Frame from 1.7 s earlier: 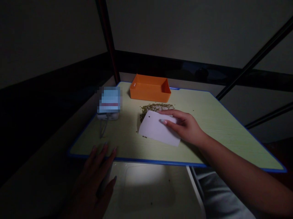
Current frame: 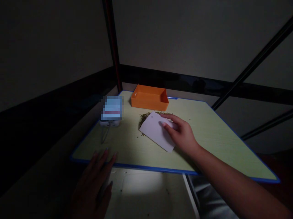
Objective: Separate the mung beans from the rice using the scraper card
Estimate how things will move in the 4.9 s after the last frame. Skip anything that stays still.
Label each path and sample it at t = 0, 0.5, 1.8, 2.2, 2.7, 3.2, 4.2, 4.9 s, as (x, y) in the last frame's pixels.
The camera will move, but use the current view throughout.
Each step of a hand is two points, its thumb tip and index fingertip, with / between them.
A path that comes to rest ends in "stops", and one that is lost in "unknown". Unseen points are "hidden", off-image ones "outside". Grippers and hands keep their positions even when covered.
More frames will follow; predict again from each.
white scraper card: (158, 131) (159, 131) (160, 133) (157, 132) (152, 132) (150, 138) (154, 150) (155, 151)
right hand: (162, 124)/(159, 117) (162, 125)/(158, 118) (163, 127)/(158, 120) (160, 126)/(156, 119) (155, 127)/(151, 119) (152, 133)/(146, 124) (153, 143)/(147, 134) (154, 144)/(149, 134)

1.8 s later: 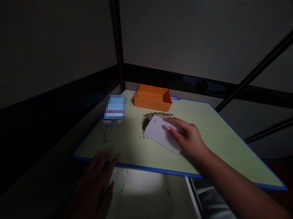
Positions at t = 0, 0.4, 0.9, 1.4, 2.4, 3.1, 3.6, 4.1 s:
white scraper card: (163, 133) (160, 132) (155, 133) (154, 139) (157, 150) (158, 152) (158, 151) (156, 142)
right hand: (167, 128)/(162, 120) (164, 127)/(159, 119) (158, 128)/(154, 119) (155, 133)/(150, 124) (156, 143)/(150, 134) (158, 145)/(152, 135) (157, 145)/(152, 135) (159, 136)/(155, 128)

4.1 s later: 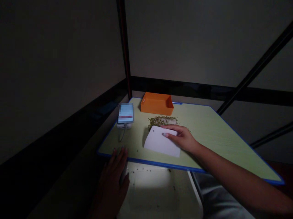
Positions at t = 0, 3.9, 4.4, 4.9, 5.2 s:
white scraper card: (162, 141) (177, 132) stops
right hand: (164, 136)/(160, 129) (178, 125)/(175, 121) (177, 127)/(173, 123) (179, 126)/(176, 122) (179, 126)/(176, 122)

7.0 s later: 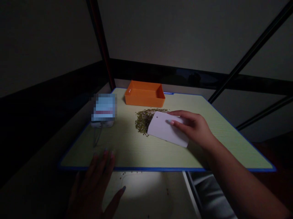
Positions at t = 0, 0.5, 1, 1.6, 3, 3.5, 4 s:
white scraper card: (168, 128) (167, 128) (166, 129) (164, 128) (159, 133) (157, 145) (155, 149)
left hand: (116, 183)/(112, 158) (116, 185)/(111, 159) (116, 184)/(111, 159) (116, 185)/(112, 159) (107, 184)/(113, 159) stops
right hand: (170, 122)/(166, 116) (169, 123)/(165, 116) (167, 123)/(163, 116) (166, 123)/(162, 116) (161, 130)/(156, 121) (158, 140)/(152, 131) (155, 143)/(152, 136)

